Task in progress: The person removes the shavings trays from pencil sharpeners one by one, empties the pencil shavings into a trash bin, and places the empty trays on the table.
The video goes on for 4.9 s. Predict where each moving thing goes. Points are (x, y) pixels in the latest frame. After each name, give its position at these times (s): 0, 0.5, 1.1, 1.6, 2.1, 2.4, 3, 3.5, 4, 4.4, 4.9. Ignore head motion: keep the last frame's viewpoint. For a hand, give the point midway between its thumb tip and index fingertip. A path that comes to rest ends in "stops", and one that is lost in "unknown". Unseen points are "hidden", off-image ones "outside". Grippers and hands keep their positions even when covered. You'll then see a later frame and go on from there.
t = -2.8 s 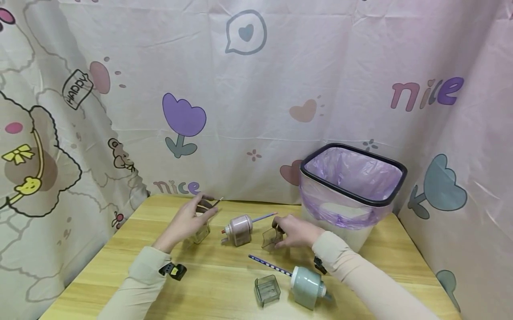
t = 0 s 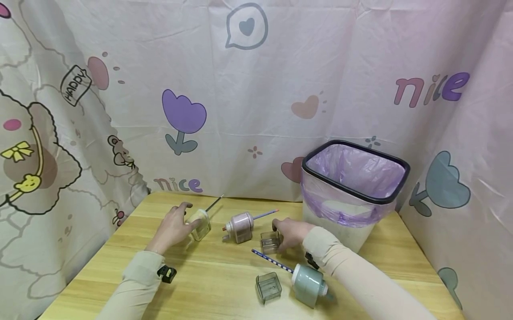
yellow pencil sharpener with gray pencil: (199, 225) (199, 225) (198, 224) (198, 225) (198, 225) (199, 227) (205, 225) (218, 223) (239, 235) (256, 244) (274, 258)
translucent yellowish shavings tray: (202, 229) (202, 229) (202, 230) (202, 230) (202, 231) (204, 234) (211, 233) (224, 233) (245, 243) (260, 255) (277, 271)
left hand: (189, 215) (190, 218) (191, 222) (190, 225) (190, 227) (191, 229) (198, 225) (211, 225) (233, 235) (250, 244) (265, 260)
right hand: (271, 245) (270, 241) (276, 232) (284, 237) (287, 244) (290, 250) (301, 257) (308, 263) (310, 264) (312, 266) (309, 268)

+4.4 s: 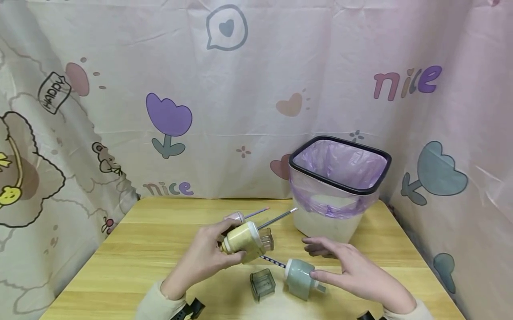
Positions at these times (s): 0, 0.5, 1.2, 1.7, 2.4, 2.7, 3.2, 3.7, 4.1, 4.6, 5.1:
yellow pencil sharpener with gray pencil: (244, 241) (260, 253) (271, 255) (274, 259) stops
translucent yellowish shavings tray: (251, 252) (267, 267) (278, 269) (280, 274) stops
left hand: (240, 242) (256, 257) (268, 258) (271, 264) stops
right hand: (302, 259) (300, 262) (289, 264) (283, 266) (282, 264) (282, 263) (282, 265) stops

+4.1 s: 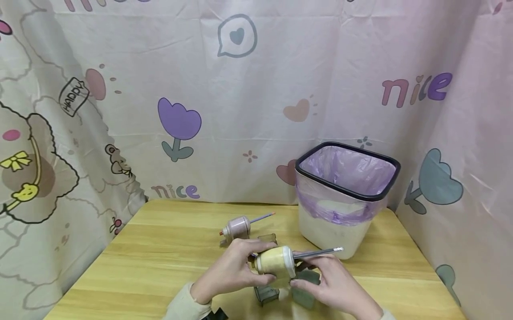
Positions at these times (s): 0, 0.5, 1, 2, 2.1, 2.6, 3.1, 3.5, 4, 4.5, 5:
yellow pencil sharpener with gray pencil: (276, 263) (275, 263) (276, 264) (270, 262) (269, 263) (268, 260) (260, 256) (242, 251) (229, 248) (215, 250) (205, 252)
translucent yellowish shavings tray: (281, 279) (281, 279) (281, 279) (276, 279) (276, 280) (275, 277) (283, 265) (291, 254) (300, 253) (307, 251) (312, 248)
left hand: (273, 267) (273, 267) (273, 267) (267, 266) (267, 266) (265, 264) (256, 259) (238, 253) (224, 250) (211, 252) (201, 255)
right hand: (285, 272) (286, 272) (286, 272) (280, 273) (279, 273) (279, 268) (283, 262) (295, 256) (303, 254) (311, 252) (316, 250)

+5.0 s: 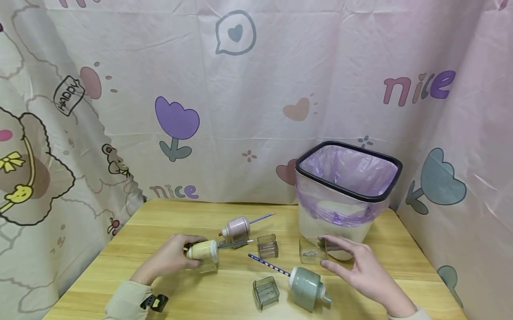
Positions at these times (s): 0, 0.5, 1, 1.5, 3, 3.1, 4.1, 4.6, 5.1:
translucent yellowish shavings tray: (313, 250) (315, 250) (317, 250) (321, 247) (373, 205) (375, 203) (372, 169) (368, 163) (366, 161)
left hand: (199, 257) (194, 257) (193, 254) (194, 253) (273, 191) (276, 190) (297, 179) (300, 171) (299, 168)
right hand: (317, 253) (318, 252) (321, 252) (325, 248) (382, 210) (384, 207) (381, 169) (374, 161) (371, 158)

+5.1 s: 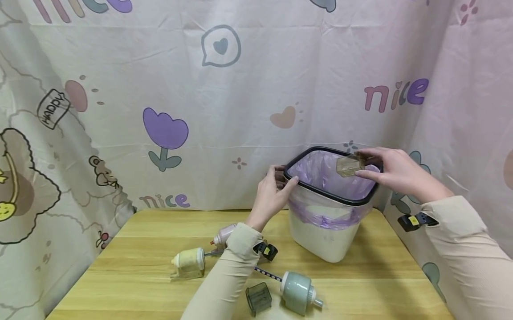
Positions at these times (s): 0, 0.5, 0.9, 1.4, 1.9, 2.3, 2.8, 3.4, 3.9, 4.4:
right hand: (355, 162) (350, 162) (348, 163) (344, 165) (344, 165) (343, 167) (342, 166) (342, 168) stops

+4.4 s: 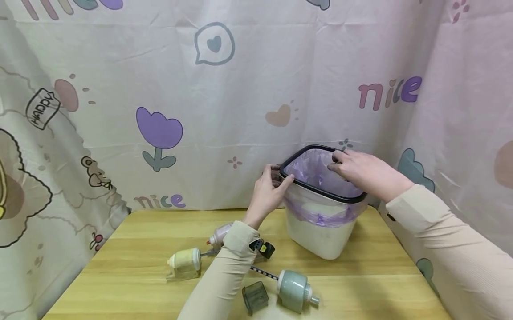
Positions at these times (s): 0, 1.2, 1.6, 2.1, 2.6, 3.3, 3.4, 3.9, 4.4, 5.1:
translucent yellowish shavings tray: hidden (338, 170) (332, 172) (322, 180) (302, 195) (272, 220) (268, 223) (251, 247) (238, 265) (225, 279)
left hand: (283, 172) (272, 183) (261, 190) (247, 195) (232, 205) (210, 219) (209, 220) (200, 229) (196, 236) (191, 239)
right hand: (337, 169) (338, 171) (331, 173) (322, 182) (302, 198) (273, 220) (269, 224) (250, 246) (232, 265) (219, 280)

